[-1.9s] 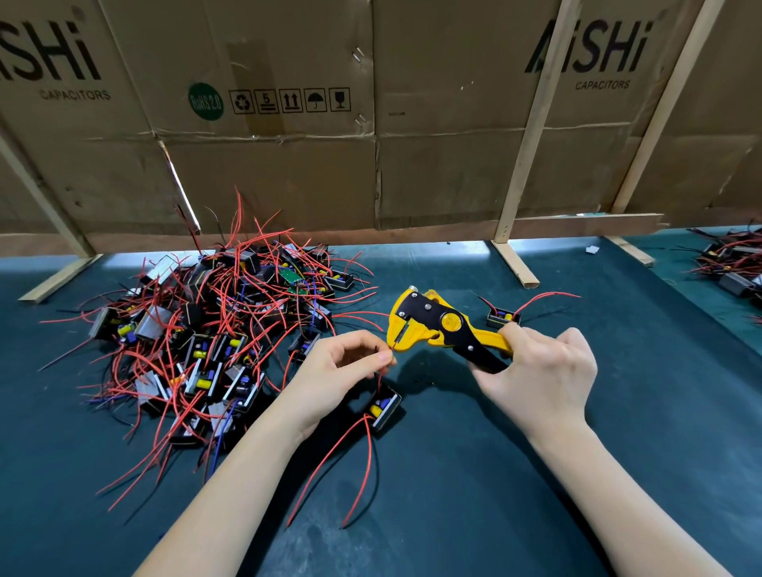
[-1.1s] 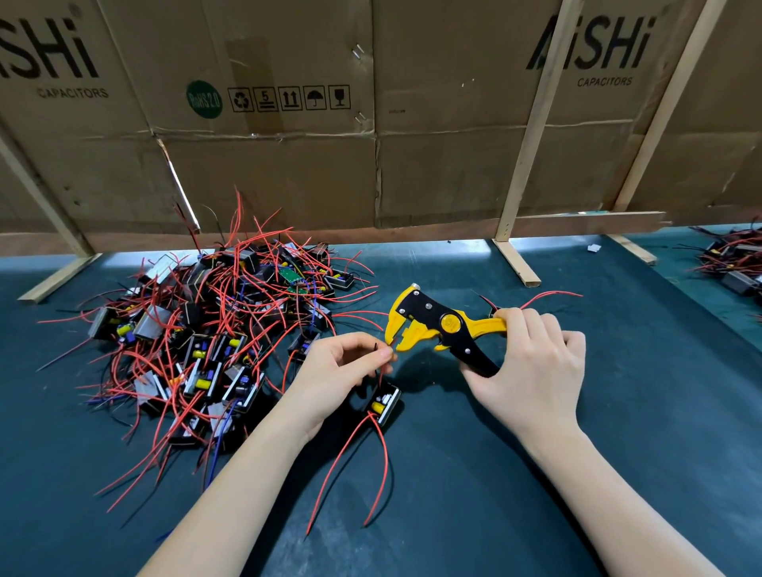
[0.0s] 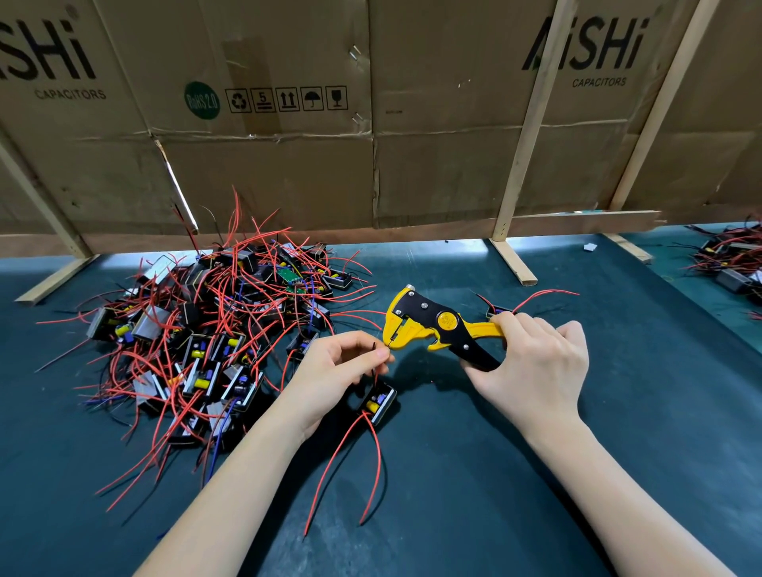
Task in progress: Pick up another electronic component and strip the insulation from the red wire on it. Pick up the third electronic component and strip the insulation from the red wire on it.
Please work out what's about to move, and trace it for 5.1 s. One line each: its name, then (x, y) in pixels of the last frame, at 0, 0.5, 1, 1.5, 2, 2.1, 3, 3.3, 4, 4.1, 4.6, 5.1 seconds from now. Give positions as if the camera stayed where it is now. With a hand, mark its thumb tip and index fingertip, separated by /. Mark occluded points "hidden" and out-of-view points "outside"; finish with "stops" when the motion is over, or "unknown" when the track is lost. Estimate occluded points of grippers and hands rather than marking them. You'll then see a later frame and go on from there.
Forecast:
yellow and black wire stripper: (442, 322) (442, 324) (561, 269) (590, 264) (494, 292) (489, 296) (507, 290) (516, 285) (481, 305) (472, 311) (472, 312) (462, 317)
electronic component with red wires: (377, 403) (376, 406) (406, 359) (529, 322) (537, 323) stops
electronic component with red, blue and brown wires: (302, 343) (302, 343) (302, 343) (302, 343) (331, 362) (339, 367) (399, 408) (372, 431) (362, 405) (360, 407) (360, 412) (347, 421)
left hand: (386, 353)/(389, 361) (385, 356)/(388, 366) (403, 312)/(408, 321) (539, 338)/(513, 282) (318, 341)/(297, 332) (315, 351)/(290, 335) (375, 406)/(386, 377) (340, 380)/(378, 371) (383, 369)/(384, 359) (381, 365)/(380, 361) (369, 358)/(370, 363) (399, 375)/(404, 383)
right hand: (470, 331)/(500, 336) (467, 339)/(500, 338) (539, 289)/(575, 299) (558, 288)/(596, 292) (490, 319)/(532, 311) (489, 324)/(527, 313) (494, 320)/(534, 314) (497, 314)/(533, 311) (479, 337)/(515, 321) (474, 343)/(510, 325) stops

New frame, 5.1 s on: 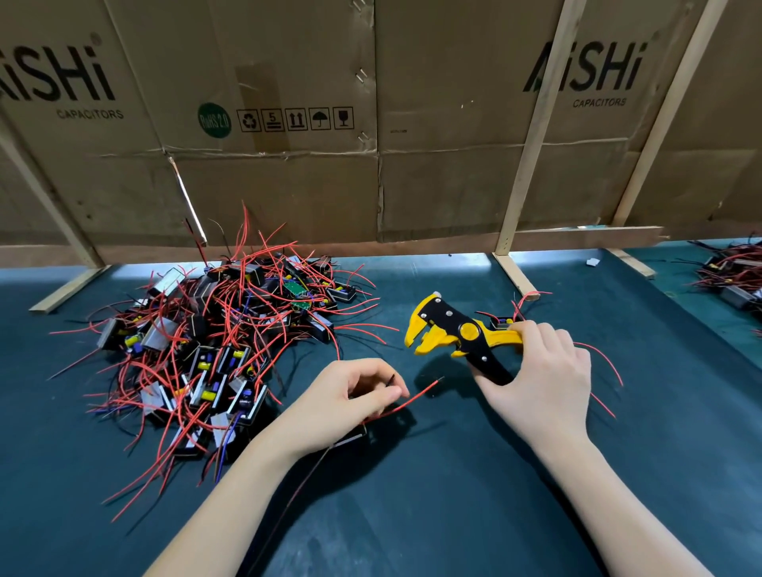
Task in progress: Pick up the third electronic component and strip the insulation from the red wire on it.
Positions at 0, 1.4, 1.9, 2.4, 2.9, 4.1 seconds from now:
yellow and black wire stripper: (464, 332) (441, 343) (441, 344) (440, 347) (438, 347) (448, 340)
electronic component with red, blue and brown wires: (349, 435) (356, 431) (356, 430) (350, 431) (351, 431) (334, 438)
left hand: (401, 390)/(406, 397) (387, 378)/(380, 387) (387, 375)/(375, 386) (389, 380)/(375, 390) (389, 380)/(375, 392) (386, 369)/(389, 378)
right hand: (476, 363)/(514, 340) (469, 358)/(496, 346) (468, 357)/(495, 348) (469, 359)/(495, 354) (468, 369)/(501, 380) (466, 360)/(499, 342)

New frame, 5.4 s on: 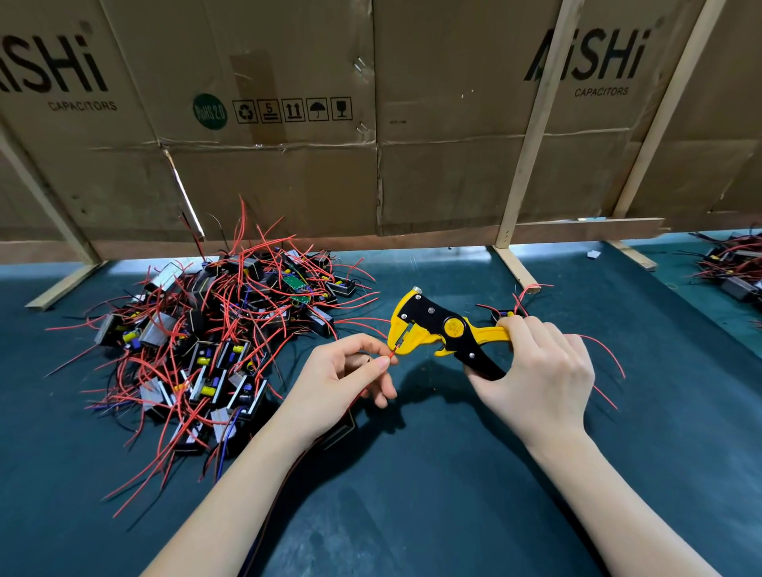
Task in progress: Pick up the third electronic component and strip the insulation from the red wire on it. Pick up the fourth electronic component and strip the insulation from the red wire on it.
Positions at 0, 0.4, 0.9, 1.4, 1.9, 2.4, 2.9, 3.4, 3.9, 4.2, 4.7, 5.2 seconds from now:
yellow and black wire stripper: (449, 328) (448, 329) (445, 329) (503, 299) (564, 283) (523, 289) (456, 332) (475, 320) (474, 320) (472, 322) (474, 322) (468, 326)
electronic component with red, blue and brown wires: (337, 428) (336, 430) (334, 430) (333, 436) (497, 361) hidden hidden hidden hidden hidden hidden hidden
electronic component with red, blue and brown wires: (248, 394) (248, 394) (248, 394) (248, 394) (248, 394) (248, 394) (253, 393) (258, 393) (282, 345) (348, 414) (358, 408) (368, 410)
left hand: (382, 360)/(391, 365) (382, 360)/(390, 366) (382, 362)/(388, 370) (367, 350)/(370, 362) (489, 303)/(481, 289) (341, 313)/(357, 302) (304, 341)/(317, 318) (304, 342)/(285, 367) (286, 265)/(326, 283) (383, 352)/(366, 386) (377, 364)/(383, 368) (373, 360)/(375, 361)
right hand: (475, 344)/(505, 334) (474, 342)/(504, 335) (471, 342)/(505, 360) (491, 323)/(532, 322) (537, 303)/(570, 310) (502, 319)/(535, 314) (464, 364)/(499, 338) (476, 352)/(514, 335) (475, 352)/(513, 335) (474, 353)/(512, 335) stops

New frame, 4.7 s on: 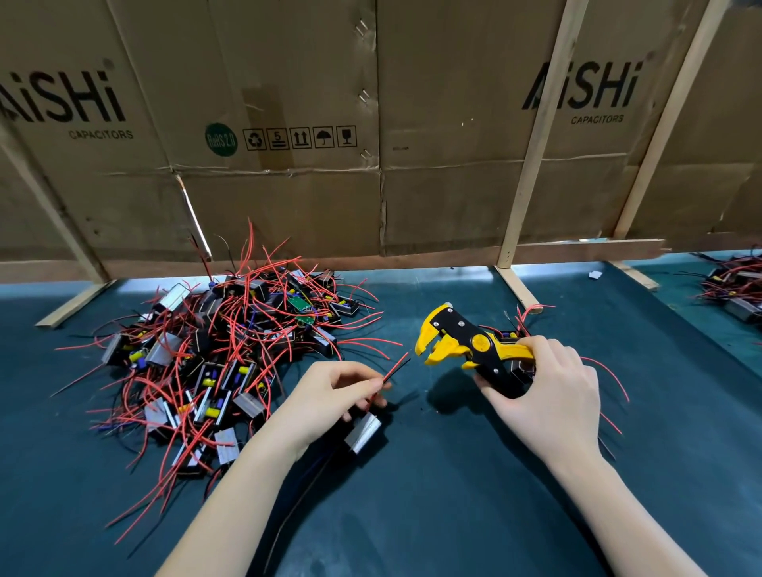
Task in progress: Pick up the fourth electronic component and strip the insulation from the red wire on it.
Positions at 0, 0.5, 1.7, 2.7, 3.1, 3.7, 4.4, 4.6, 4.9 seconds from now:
yellow and black wire stripper: (476, 344) (470, 348) (465, 348) (450, 354) (451, 353) (449, 356) (447, 360) (444, 358) (453, 352)
electronic component with red, blue and brown wires: (361, 432) (370, 435) (370, 450) (362, 471) (358, 462) (341, 457) (341, 463) (343, 464) (334, 470)
left hand: (379, 386)/(386, 390) (375, 382)/(378, 382) (398, 382)/(398, 379) (397, 384)/(387, 401) (401, 385)/(390, 399) (401, 385)/(389, 402) (397, 392)/(385, 408) (398, 392)/(385, 408) (397, 403)/(380, 417)
right hand: (477, 376)/(516, 357) (474, 380)/(512, 360) (470, 380)/(513, 356) (472, 370)/(503, 356) (473, 365)/(505, 355) (472, 364)/(504, 359) (469, 368)/(505, 373) (471, 367)/(511, 390) (472, 373)/(509, 384)

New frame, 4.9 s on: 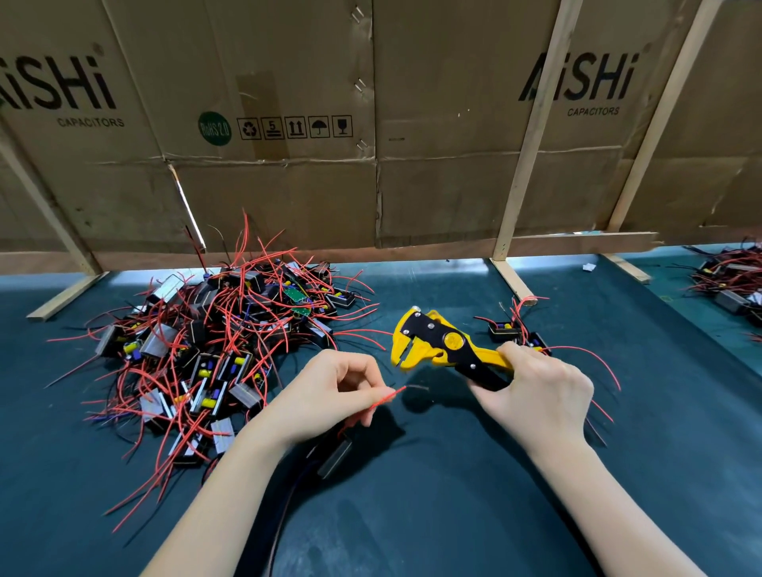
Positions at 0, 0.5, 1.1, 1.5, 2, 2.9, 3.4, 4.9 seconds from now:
yellow and black wire stripper: (449, 343) (470, 335) (469, 335) (469, 336) (460, 342) (455, 343) (450, 343) (445, 346)
electronic component with red, blue and brown wires: (331, 457) (328, 450) (315, 448) (312, 451) (312, 452) (354, 434) (355, 441) (349, 447)
left hand: (393, 392)/(376, 406) (369, 361)/(371, 376) (367, 369)/(369, 381) (378, 354)/(370, 370) (366, 396)/(365, 399) (388, 368)/(387, 362) (387, 374)/(390, 367) (381, 376)/(387, 378)
right hand: (468, 364)/(504, 374) (479, 356)/(520, 343) (476, 362)/(517, 344) (478, 359)/(515, 344) (476, 364)/(514, 344) (467, 369)/(509, 352) (464, 368)/(505, 352) (463, 368)/(496, 354)

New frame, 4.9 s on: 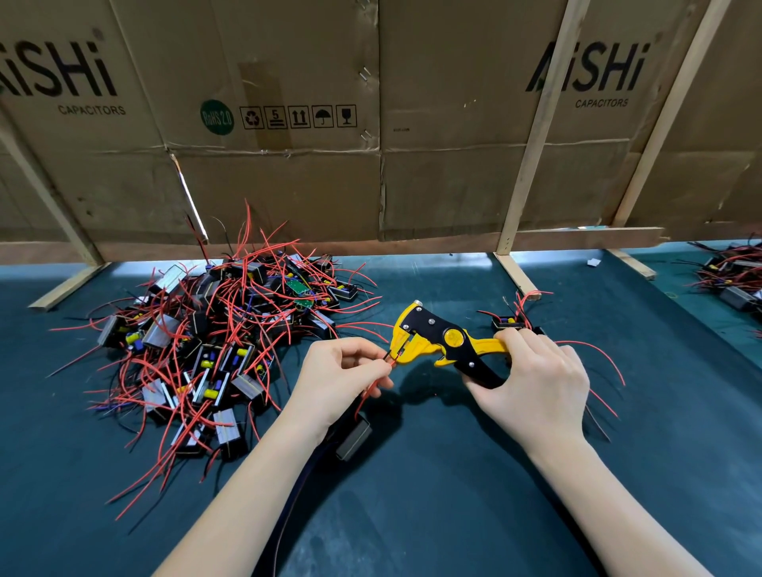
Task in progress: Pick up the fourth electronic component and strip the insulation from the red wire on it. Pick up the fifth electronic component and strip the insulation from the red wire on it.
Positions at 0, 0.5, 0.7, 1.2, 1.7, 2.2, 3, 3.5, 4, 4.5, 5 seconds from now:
yellow and black wire stripper: (449, 339) (448, 340) (446, 341) (468, 330) (479, 322) (496, 314) (573, 291) (473, 340) (510, 334) (501, 317) (479, 322)
electronic component with red, blue and brown wires: (351, 439) (348, 442) (347, 441) (315, 444) (309, 444) (312, 440) (544, 381) (516, 433) (516, 433) hidden hidden
electronic component with red wires: (321, 324) (321, 324) (321, 324) (321, 324) (321, 324) (321, 324) (321, 324) (321, 324) (324, 326) (326, 329) (330, 354)
left hand: (384, 368)/(390, 370) (384, 370)/(389, 373) (389, 370)/(386, 376) (389, 378)/(380, 386) (389, 378)/(387, 388) (397, 384)/(377, 394) (459, 387)/(452, 332) (288, 334)/(284, 300) (314, 342)/(330, 307) (301, 337)/(319, 297) (310, 358)/(321, 359)
right hand: (467, 361)/(500, 348) (468, 367)/(508, 378) (464, 371)/(507, 381) (474, 362)/(517, 363) (480, 352)/(522, 354) (492, 340)/(532, 348) (553, 311)/(589, 339) (477, 382)/(495, 354) (536, 376)/(562, 340) (495, 350)/(527, 327) (469, 362)/(499, 339)

